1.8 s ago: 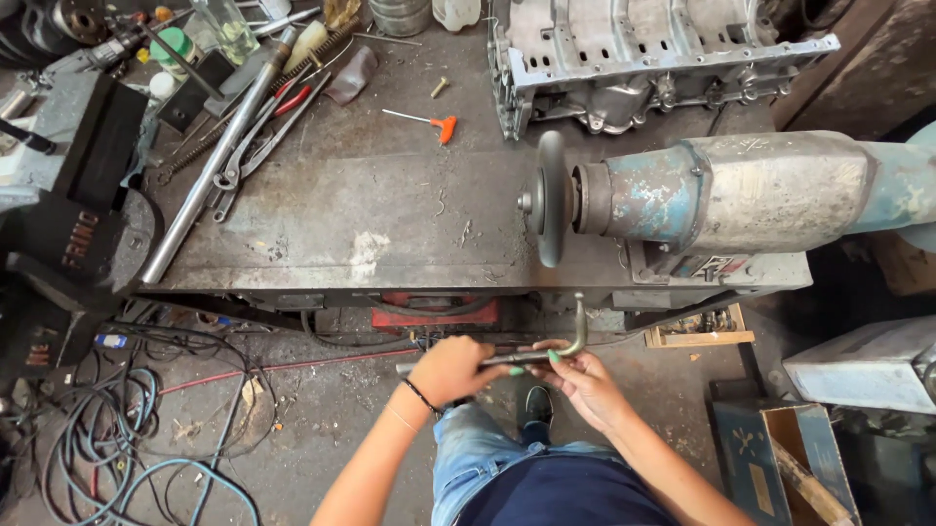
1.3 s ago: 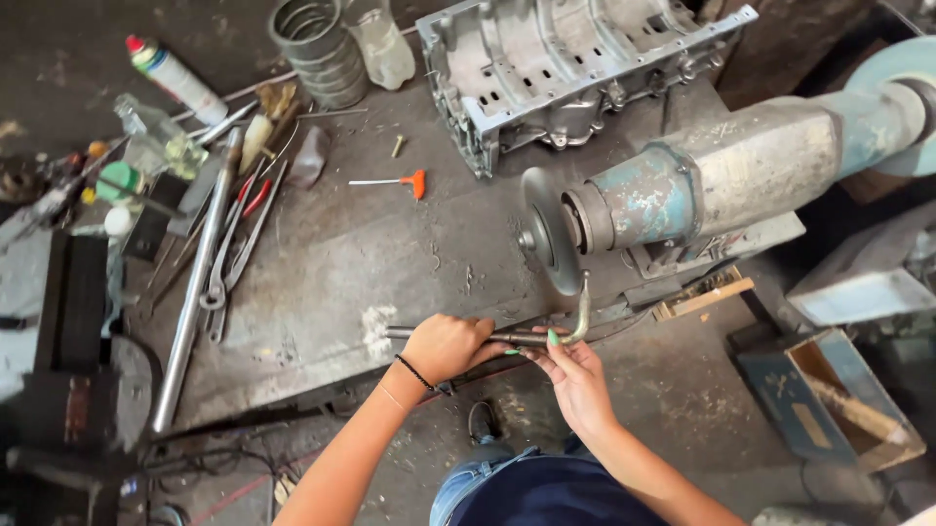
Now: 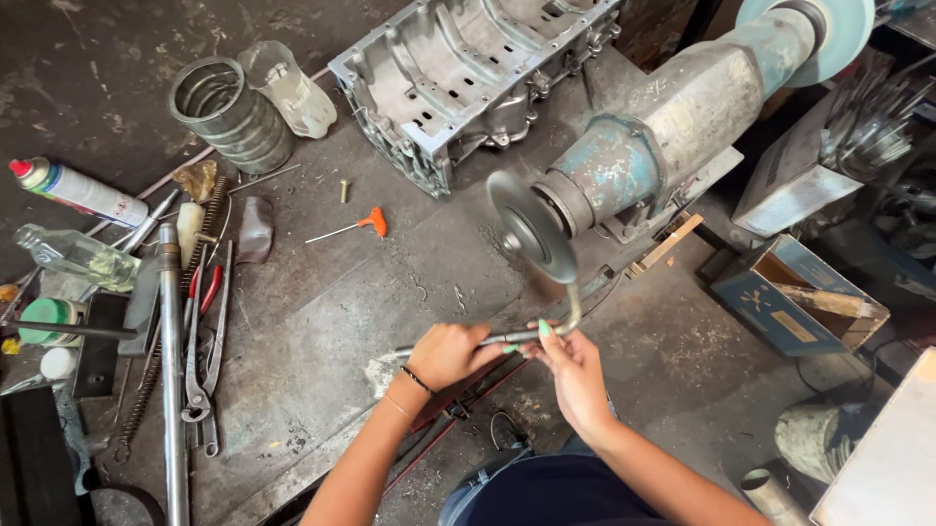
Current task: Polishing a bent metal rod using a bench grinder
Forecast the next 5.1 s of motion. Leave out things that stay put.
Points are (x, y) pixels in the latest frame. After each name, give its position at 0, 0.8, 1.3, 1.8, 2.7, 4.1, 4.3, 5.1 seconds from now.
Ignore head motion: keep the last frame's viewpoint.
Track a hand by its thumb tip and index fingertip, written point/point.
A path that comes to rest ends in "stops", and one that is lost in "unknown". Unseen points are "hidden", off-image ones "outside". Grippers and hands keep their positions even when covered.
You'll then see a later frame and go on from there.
bent metal rod: (512, 338) (510, 331) (501, 370) (506, 382) (562, 355) (537, 379) stops
left hand: (504, 351)/(479, 344) (503, 341)/(481, 347) (498, 382)/(471, 376) (507, 390)/(481, 384) (580, 385)/(559, 389) (537, 357)/(554, 388) (539, 363)/(552, 391) (537, 357)/(547, 385)
right hand: (542, 337)/(531, 328) (539, 319)/(529, 320) (538, 369)/(523, 358) (641, 412)/(634, 418) (672, 344)/(652, 317) (529, 345)/(525, 360) (520, 344)/(522, 361) (518, 340)/(520, 358)

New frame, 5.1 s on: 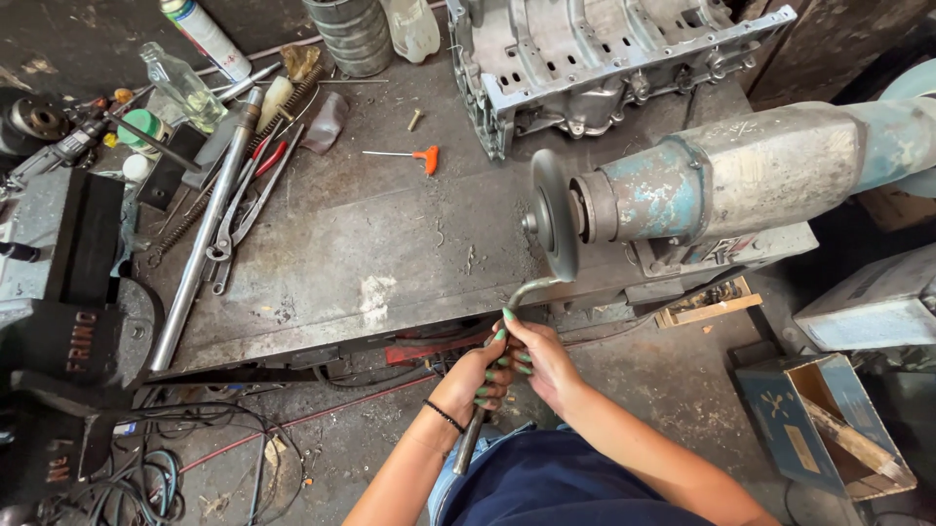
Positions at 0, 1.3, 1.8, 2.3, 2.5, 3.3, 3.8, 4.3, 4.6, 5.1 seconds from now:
bent metal rod: (496, 348) (514, 360) (528, 373) (521, 362) (511, 360) (501, 342) (518, 346) (522, 346) (519, 345) (527, 359)
left hand: (507, 332)/(504, 360) (509, 361)/(508, 391) (516, 393)/(506, 407) (509, 385)/(514, 396) (499, 387)/(493, 411) (499, 357)/(503, 387) (516, 356)/(526, 389) (521, 355)/(530, 388) (518, 354)/(528, 388) (527, 378)/(530, 389)
right hand: (498, 310)/(493, 328) (536, 380)/(527, 368) (652, 402)/(652, 365) (622, 378)/(627, 348) (642, 359)/(651, 312) (585, 308)/(596, 310) (592, 286)/(631, 301) (595, 283)/(624, 296) (592, 286)/(622, 298) (617, 333)/(609, 321)

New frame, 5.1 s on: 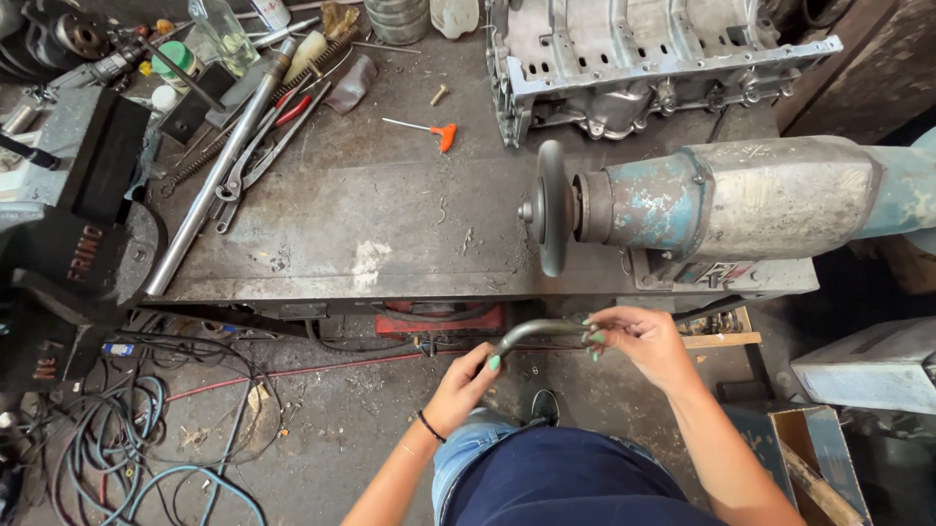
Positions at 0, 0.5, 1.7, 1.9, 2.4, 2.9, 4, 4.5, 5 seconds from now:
bent metal rod: (503, 345) (497, 328) (520, 377) (507, 408) (487, 279) (498, 255) stops
left hand: (498, 363)/(500, 374) (503, 347)/(504, 349) (437, 365)/(498, 366) (438, 349)/(467, 343) (423, 210)/(446, 230) (439, 171)/(460, 195) (437, 173)/(456, 201) (433, 166)/(457, 192) (433, 166)/(457, 189)
right hand: (596, 336)/(591, 323) (580, 298)/(574, 298) (537, 409)/(533, 407) (563, 416)/(551, 419) (584, 287)/(583, 279) (592, 268)/(589, 271) (579, 274)/(572, 276) stops

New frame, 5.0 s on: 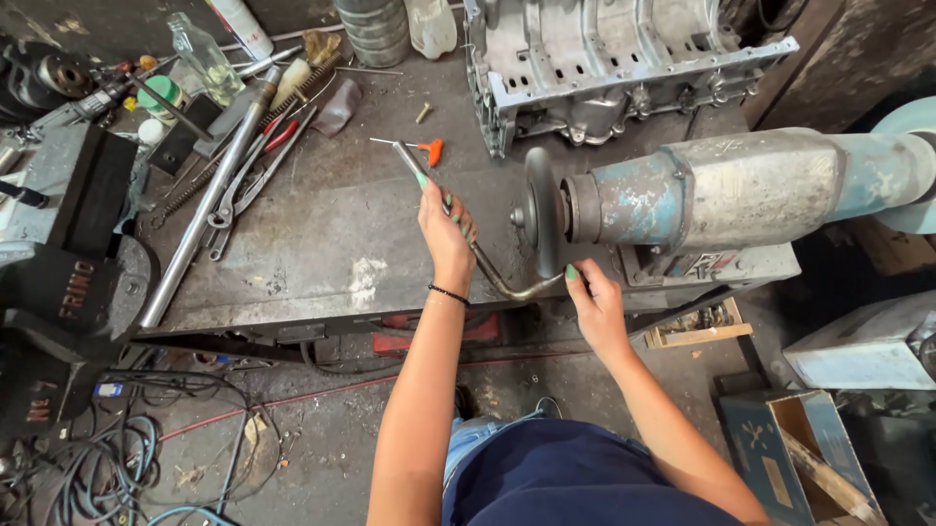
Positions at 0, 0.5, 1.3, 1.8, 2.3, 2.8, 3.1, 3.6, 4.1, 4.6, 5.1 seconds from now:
bent metal rod: (484, 263) (483, 263) (482, 264) (499, 255) (505, 311) (555, 344) (527, 332) (530, 306) (540, 289) (524, 291) (534, 288)
left hand: (423, 180)/(447, 201) (421, 181)/(445, 202) (420, 181)/(445, 203) (432, 174)/(459, 195) (405, 274)/(445, 295) (485, 487)/(511, 486) (449, 404)/(481, 412) (476, 335)/(462, 324) (487, 315)/(473, 306) (470, 318)/(457, 312) (480, 309)/(467, 304)
right hand: (571, 272)/(565, 279) (570, 270)/(564, 278) (569, 271)/(563, 280) (594, 259)/(585, 267) (612, 332)/(614, 321) (714, 349)/(736, 347) (655, 334)/(671, 328) (619, 313)/(605, 318) (632, 289)/(621, 309) (609, 290)/(601, 311) (620, 289)/(609, 311)

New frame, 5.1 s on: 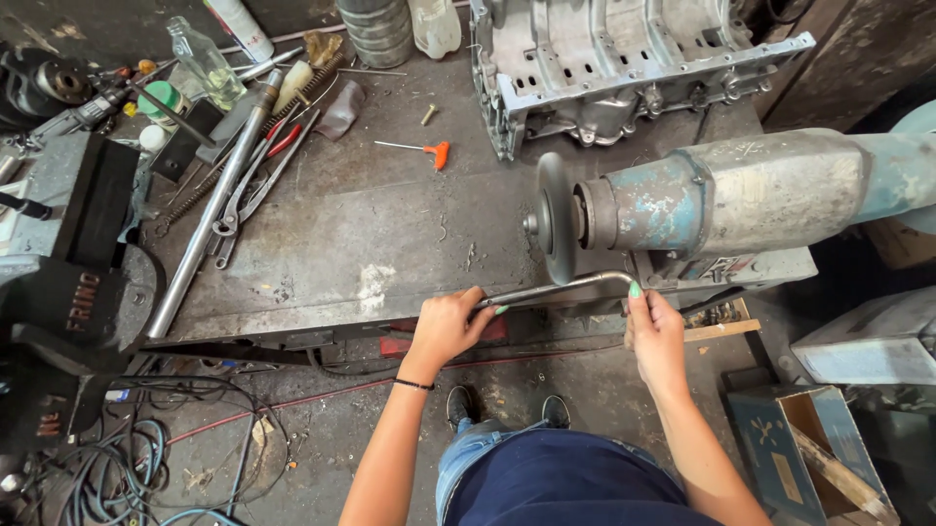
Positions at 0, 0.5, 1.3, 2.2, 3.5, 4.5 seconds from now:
bent metal rod: (548, 289) (527, 292) (522, 298) (553, 332) (565, 334) (592, 329)
left hand: (494, 312)/(480, 306) (477, 316)/(463, 316) (470, 323)/(458, 320) (478, 337)/(469, 321) (485, 282)/(495, 240) (571, 362)/(578, 343)
right hand: (636, 290)/(625, 311) (615, 288)/(605, 310) (610, 294)/(600, 319) (646, 337)/(631, 333) (685, 332)/(695, 337) (664, 313)/(686, 343)

